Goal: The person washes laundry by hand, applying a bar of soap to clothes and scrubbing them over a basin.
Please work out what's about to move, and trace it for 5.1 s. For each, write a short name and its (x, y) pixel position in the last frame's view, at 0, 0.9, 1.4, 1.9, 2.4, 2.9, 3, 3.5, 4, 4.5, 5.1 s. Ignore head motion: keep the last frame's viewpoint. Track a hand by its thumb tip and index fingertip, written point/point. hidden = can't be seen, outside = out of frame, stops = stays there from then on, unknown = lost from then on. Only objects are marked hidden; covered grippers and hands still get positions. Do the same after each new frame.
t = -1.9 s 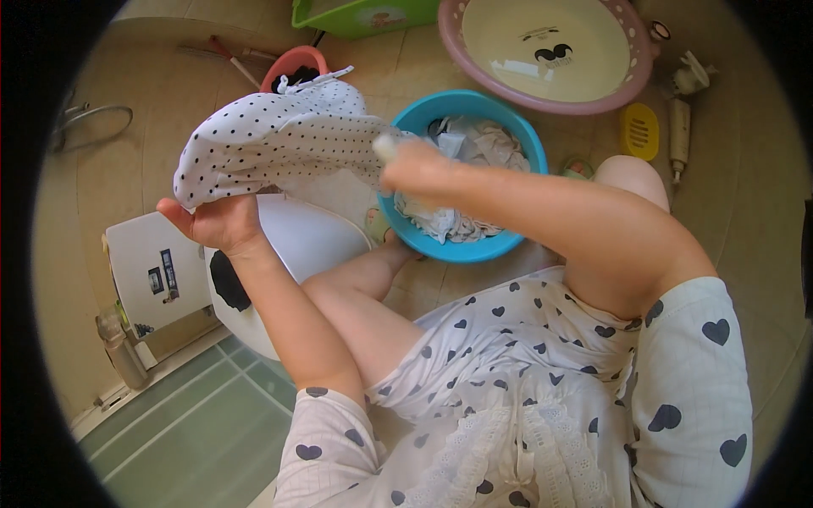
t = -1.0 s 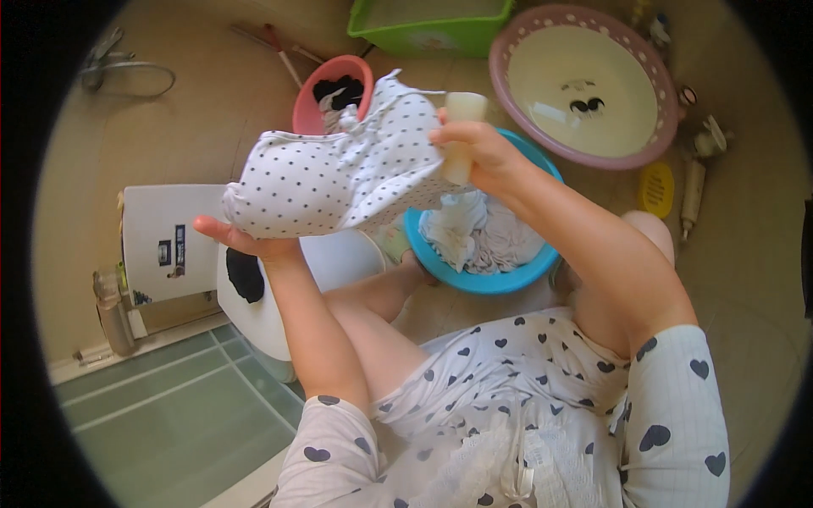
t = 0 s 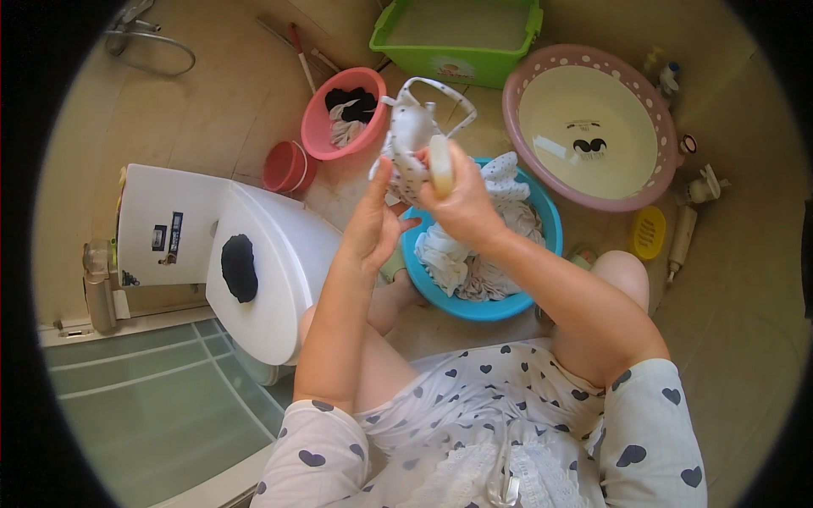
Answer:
white polka-dot camisole: (410, 146) (382, 158) (408, 212) (422, 211) (406, 187) (426, 179) (423, 185) (392, 158) (419, 177) (432, 188) (441, 189)
pale bar of soap: (441, 165) (418, 231) (417, 183) (455, 145) (453, 162) (475, 126) (463, 139) (417, 203) (632, 144) (646, 245) (632, 232)
left hand: (376, 158)/(408, 161) (341, 175)/(356, 150) (368, 161)/(398, 159) (366, 159)/(397, 160) (364, 149)/(389, 141) (371, 177)/(370, 159) (364, 162)/(371, 150) (357, 159)/(385, 146) (328, 162)/(355, 143) (338, 166)/(360, 158) (387, 155)/(409, 154)
right hand: (421, 182)/(424, 158) (409, 247)/(407, 209) (444, 179)/(430, 155) (470, 165)/(461, 136) (414, 178)/(421, 171) (454, 155)/(453, 140) (449, 167)/(456, 147) (437, 184)/(425, 171) (626, 160)/(628, 141) (637, 260)/(643, 259) (678, 185)/(686, 175)

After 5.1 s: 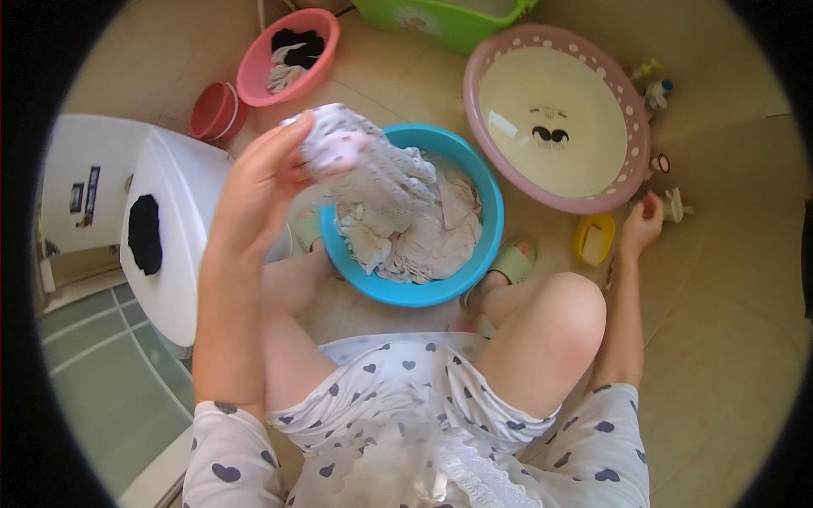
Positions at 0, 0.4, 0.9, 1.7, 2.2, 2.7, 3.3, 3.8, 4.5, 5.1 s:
white polka-dot camisole: (366, 168) (343, 186) (339, 184) (385, 210) (331, 283) (334, 179) (279, 198) (297, 197) (306, 190) (315, 192)
left hand: (301, 116)/(332, 117) (247, 97)/(333, 102) (310, 137)/(297, 138) (326, 92)/(381, 92) (335, 97)/(371, 113) (291, 93)/(327, 107) (228, 113)/(240, 102) (248, 102)/(277, 103) (226, 84)/(245, 95) (253, 88)/(277, 104)
right hand: (639, 200)/(650, 192) (375, 171)/(384, 114) (355, 95)/(345, 95) (349, 72)/(360, 70) (282, 154)/(314, 98) (342, 177)/(374, 144) (338, 152)/(331, 160) (341, 157)/(338, 148) (363, 121)/(368, 140) (340, 136)/(353, 134)

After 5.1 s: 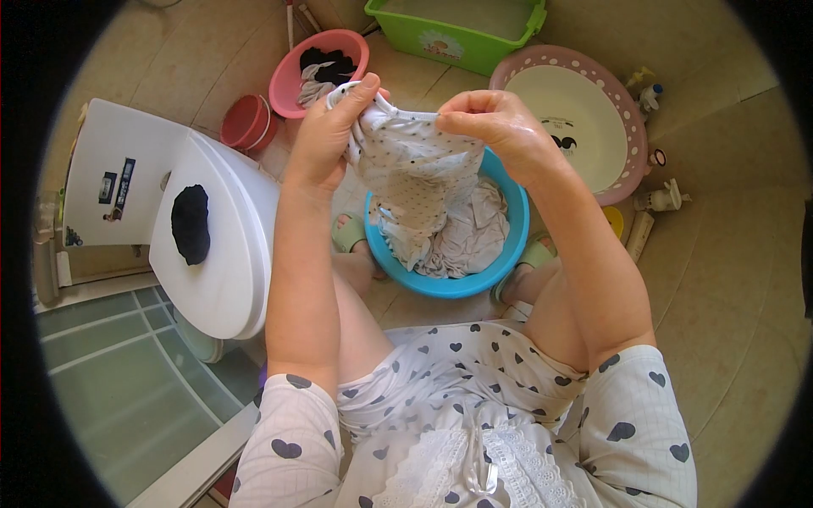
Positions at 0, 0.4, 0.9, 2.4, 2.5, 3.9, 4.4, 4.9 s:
white polka-dot camisole: (413, 165) (422, 168) (416, 165) (415, 151) (422, 152) (418, 153) (411, 154) (423, 129)
left hand: (369, 76)/(381, 94) (424, 130)/(418, 120) (401, 113)/(390, 110) (387, 78)/(401, 91) (395, 79)/(413, 93) (347, 84)/(389, 87) (314, 89)/(358, 95) (383, 114)/(433, 113)
right hand: (440, 122)/(442, 124) (442, 125)/(440, 120) (456, 111)/(466, 113) (452, 124)/(436, 123) (461, 109)/(439, 106) (467, 189)/(439, 131) (481, 165)/(448, 165) (403, 135)/(395, 134)

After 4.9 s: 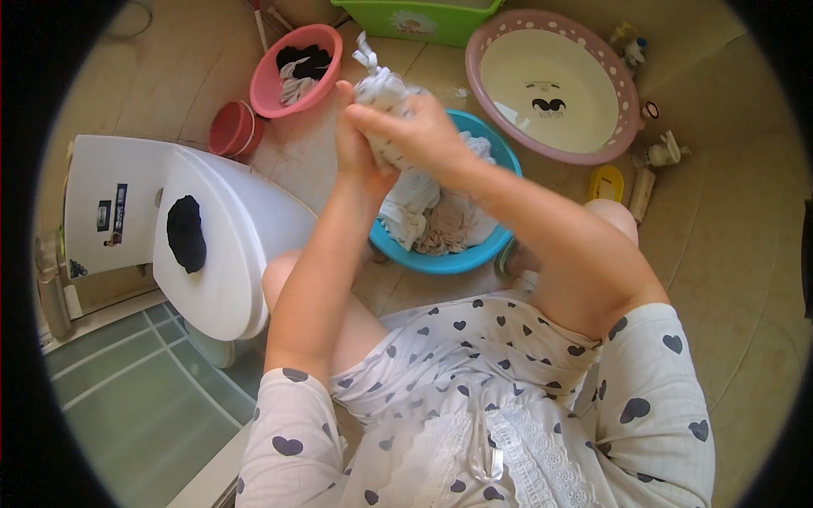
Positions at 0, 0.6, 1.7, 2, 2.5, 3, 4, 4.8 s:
white polka-dot camisole: (385, 102) (401, 126) (376, 156) (360, 150) (412, 141) (428, 156) (420, 130) (426, 134)
left hand: (340, 94)/(392, 84) (364, 88)/(406, 85) (378, 123)/(403, 113) (380, 124)/(400, 122) (384, 115)/(404, 113) (368, 152)/(399, 140) (398, 140)/(411, 102) (396, 107)/(430, 112)
right hand: (364, 111)/(360, 112) (404, 77)/(405, 76) (368, 142)/(383, 121) (360, 141)/(369, 127) (410, 89)/(413, 98) (342, 206)/(347, 177) (462, 61)/(421, 85) (416, 107)/(420, 105)

